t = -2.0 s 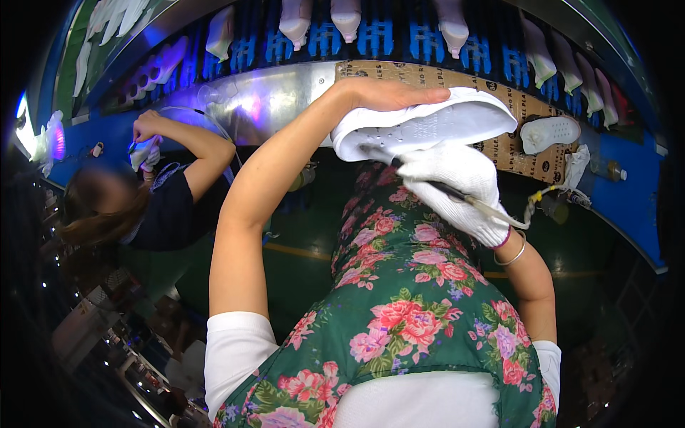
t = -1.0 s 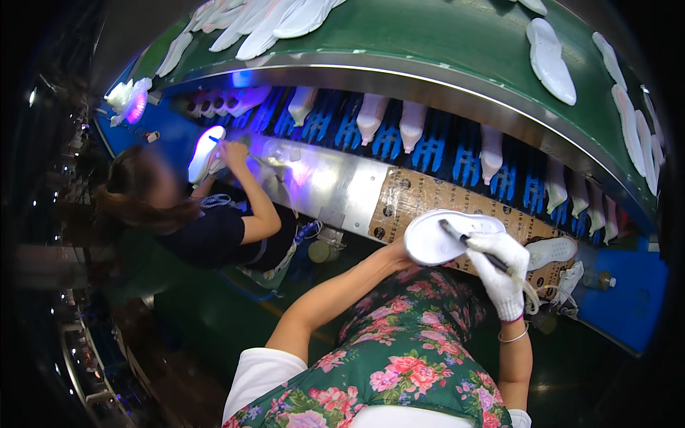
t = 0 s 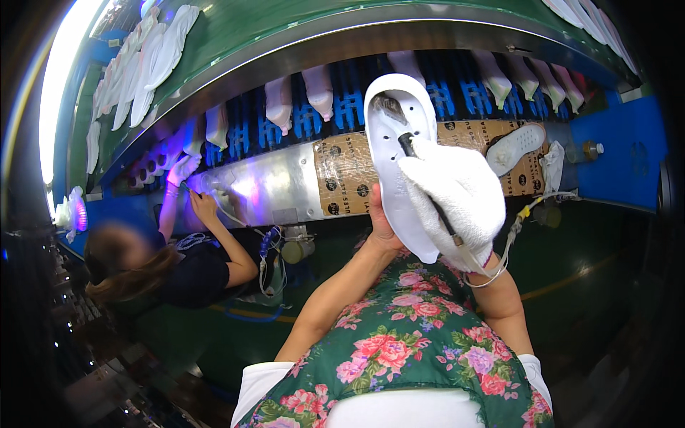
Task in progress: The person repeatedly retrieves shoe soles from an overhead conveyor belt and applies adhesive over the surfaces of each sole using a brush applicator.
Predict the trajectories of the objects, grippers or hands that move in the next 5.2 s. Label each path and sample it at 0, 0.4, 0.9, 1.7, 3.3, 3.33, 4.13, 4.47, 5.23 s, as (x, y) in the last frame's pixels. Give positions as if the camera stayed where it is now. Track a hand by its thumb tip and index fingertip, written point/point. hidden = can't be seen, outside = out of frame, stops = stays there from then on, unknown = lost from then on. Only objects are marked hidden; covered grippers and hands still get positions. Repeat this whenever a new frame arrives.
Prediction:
adhesive brush applicator: (420, 166) (404, 177) (412, 190) (392, 206) (393, 247) (405, 224) (453, 126) (406, 248) (423, 196)
white shoe sole: (402, 166) (391, 145) (362, 134) (348, 126) (376, 139) (374, 135) (378, 172) (341, 163) outside
left hand: (367, 183)/(414, 157) (359, 172)/(413, 143) (322, 158)/(385, 125) (306, 150)/(376, 117) (311, 123)/(399, 121) (310, 121)/(398, 118) (340, 160)/(395, 152) (305, 162)/(363, 145) (274, 21)/outside
right hand: (415, 195)/(405, 163) (406, 196)/(394, 175) (400, 190)/(398, 175) (388, 217)/(377, 210) (388, 248)/(386, 235) (389, 244)/(387, 231) (432, 130)/(430, 115) (391, 255)/(386, 244) (422, 194)/(421, 182)

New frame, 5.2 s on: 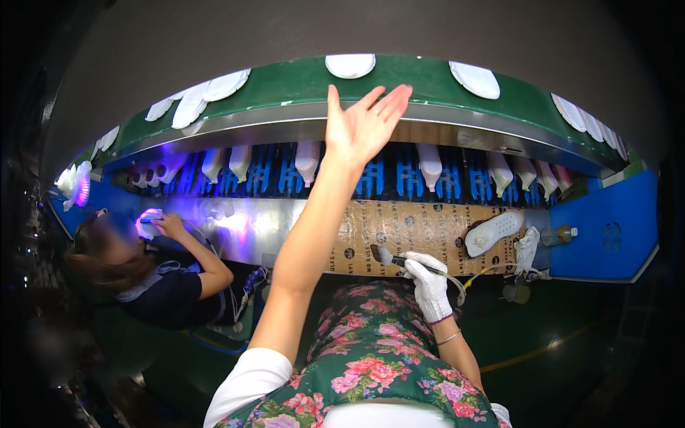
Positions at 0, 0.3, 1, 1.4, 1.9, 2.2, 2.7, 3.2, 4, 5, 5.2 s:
adhesive brush applicator: (409, 264) (407, 263) (411, 254) (378, 264) (396, 237) (374, 259) (379, 250) (357, 278) (361, 278) (363, 291) (367, 294)
white shoe sole: (192, 106) (192, 106) (242, 236) (353, 286) (366, 254) (367, 259) (350, 243) (330, 227) (319, 211) (377, 247) (374, 249)
left hand: (327, 87)/(379, 82) (230, 99)/(219, 83) (184, 218)/(190, 202) (330, 254)/(362, 256) (331, 239)/(388, 234) (340, 240)/(388, 236) (313, 226)/(370, 217) (291, 222)/(359, 221) (275, 206)/(350, 210) (381, 221)/(381, 234) (388, 224)/(383, 235)
right hand: (408, 262)/(409, 253) (405, 260)/(404, 252) (412, 255)/(409, 241) (368, 272)/(366, 259) (386, 236)/(382, 224) (376, 261)/(371, 251) (371, 261)/(366, 248) (355, 282)/(349, 269) (355, 287)/(348, 278) (354, 303)/(347, 296) (358, 299)/(351, 293)

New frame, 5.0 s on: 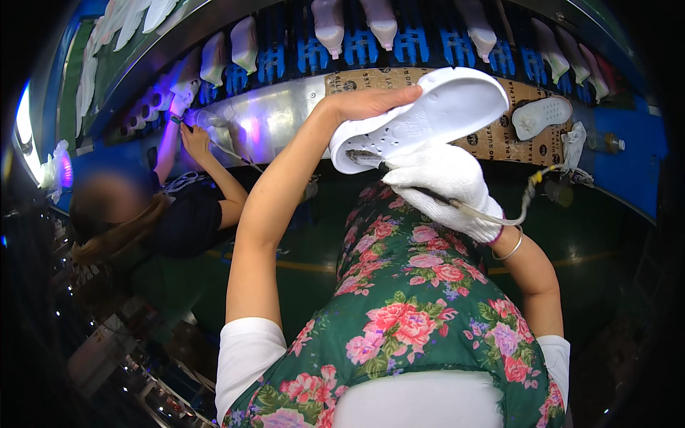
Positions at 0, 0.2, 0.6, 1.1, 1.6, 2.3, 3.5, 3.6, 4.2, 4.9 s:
adhesive brush applicator: (412, 180) (418, 184) (398, 181) (456, 111) (455, 141) (445, 98) (425, 140) (433, 125) (423, 147) (453, 162)
white shoe sole: (423, 120) (419, 123) (403, 98) (399, 106) (403, 109) (421, 105) (371, 63) (369, 64) (363, 58) (438, 43)
left hand: (423, 86)/(420, 106) (433, 91)/(422, 108) (394, 59)/(411, 80) (382, 94)/(410, 87) (360, 122)/(406, 100) (375, 118)/(430, 100) (326, 88)/(402, 59) (323, 86)/(399, 57) (309, 76)/(392, 47) (340, 31)/(446, 38)
right hand: (400, 197)/(392, 189) (405, 192)/(397, 184) (399, 183)/(392, 171) (446, 115)/(444, 100) (440, 144)/(440, 128) (440, 124)/(433, 94) (416, 142)/(415, 124) (419, 139)/(418, 121) (408, 156)/(405, 135) (435, 174)/(431, 158)

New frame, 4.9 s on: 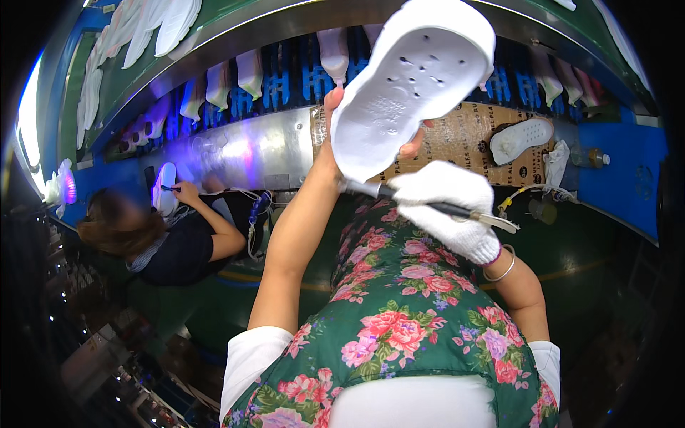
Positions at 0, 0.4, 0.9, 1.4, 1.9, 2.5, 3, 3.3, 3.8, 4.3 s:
adhesive brush applicator: (417, 200) (390, 230) (421, 191) (454, 168) (402, 179) (472, 159) (417, 151) (408, 137) (380, 146) (359, 144)
white shoe sole: (405, 94) (414, 116) (416, 93) (406, 95) (369, 126) (311, 126) outside stops
left hand: (321, 81)/(418, 82) (325, 89)/(411, 93) (330, 75)/(422, 70) (346, 79)/(422, 80) (328, 117)/(380, 103) (263, 146)/(334, 96) outside (147, 0)/outside (150, 7)/(149, 16) (160, 23)/(157, 10)
right hand: (402, 211)/(396, 197) (386, 239)/(373, 231) (405, 206)/(402, 192) (440, 176)/(437, 158) (397, 178)/(383, 172) (466, 170)/(462, 153) (423, 152)/(421, 139) (416, 137)/(415, 125) (385, 145)/(386, 134) (361, 140)/(361, 131)

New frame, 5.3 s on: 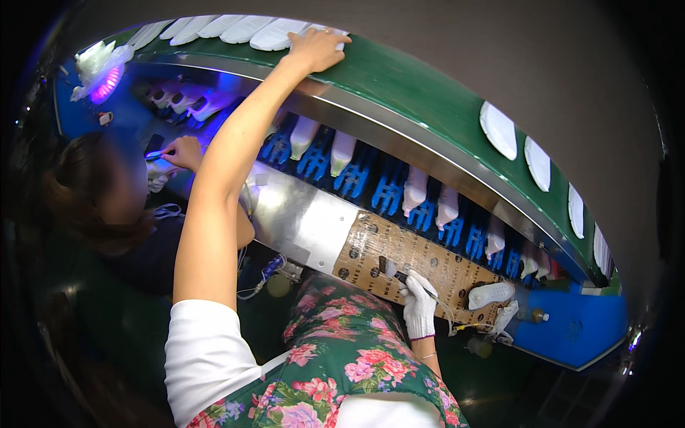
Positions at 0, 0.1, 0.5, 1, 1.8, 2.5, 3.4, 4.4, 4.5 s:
adhesive brush applicator: (407, 279) (405, 278) (408, 280) (436, 264) (452, 297) (465, 295) (427, 316) (421, 312) (412, 317)
white shoe sole with pink trim: (327, 34) (309, 26) (293, 26) (244, 158) (407, 290) (420, 294) (403, 258) (403, 237) (407, 236)
white shoe sole: (278, 34) (263, 29) (256, 25) (256, 25) hidden hidden hidden hidden hidden
left hand: (337, 53)/(347, 40) (318, 46)/(329, 33) (277, 56)/(273, 48) (176, 175)/(169, 154) (377, 256)/(428, 285) (396, 269)/(437, 285) (365, 233)/(425, 249) (367, 206)/(427, 234) (369, 205)/(427, 233)
right hand: (409, 279)/(411, 271) (409, 279)/(409, 271) (415, 279)/(414, 270) (448, 268)/(445, 255) (443, 298)/(452, 287) (458, 298)/(466, 290) (419, 318)/(426, 308) (406, 324)/(409, 318) (401, 329)/(402, 322)

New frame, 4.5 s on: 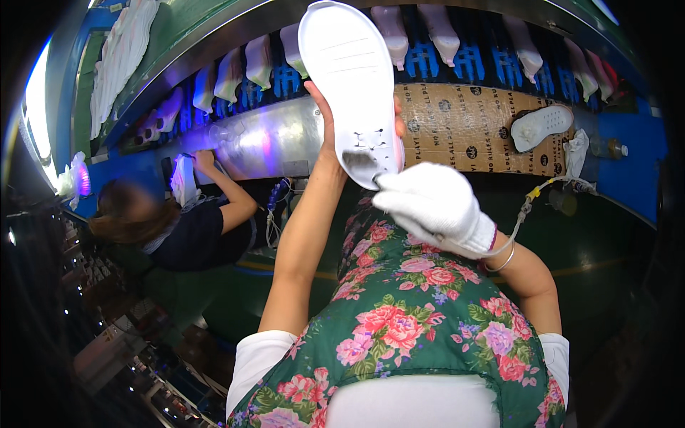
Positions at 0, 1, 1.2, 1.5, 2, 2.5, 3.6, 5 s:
adhesive brush applicator: (401, 193) (403, 194) (391, 184) (404, 191) (404, 197) (471, 121) (455, 138) (411, 168)
white shoe sole with pink trim: (353, 94) (412, 124) (412, 126) (412, 135) (405, 128) (407, 109) (410, 126) (385, 85)
left hand: (293, 90)/(384, 77) (414, 79)/(426, 101) (426, 85)/(418, 101) (437, 105)/(415, 104) (441, 96)/(419, 102) (363, 66)/(432, 94) (362, 132)/(422, 105) (350, 106)/(428, 86)
right hand: (396, 213)/(382, 206) (394, 203)/(384, 191) (392, 201)/(378, 194) (400, 193)/(390, 184) (403, 209)/(385, 201) (463, 124)/(461, 106) (448, 142)/(449, 128) (407, 178)/(405, 164)

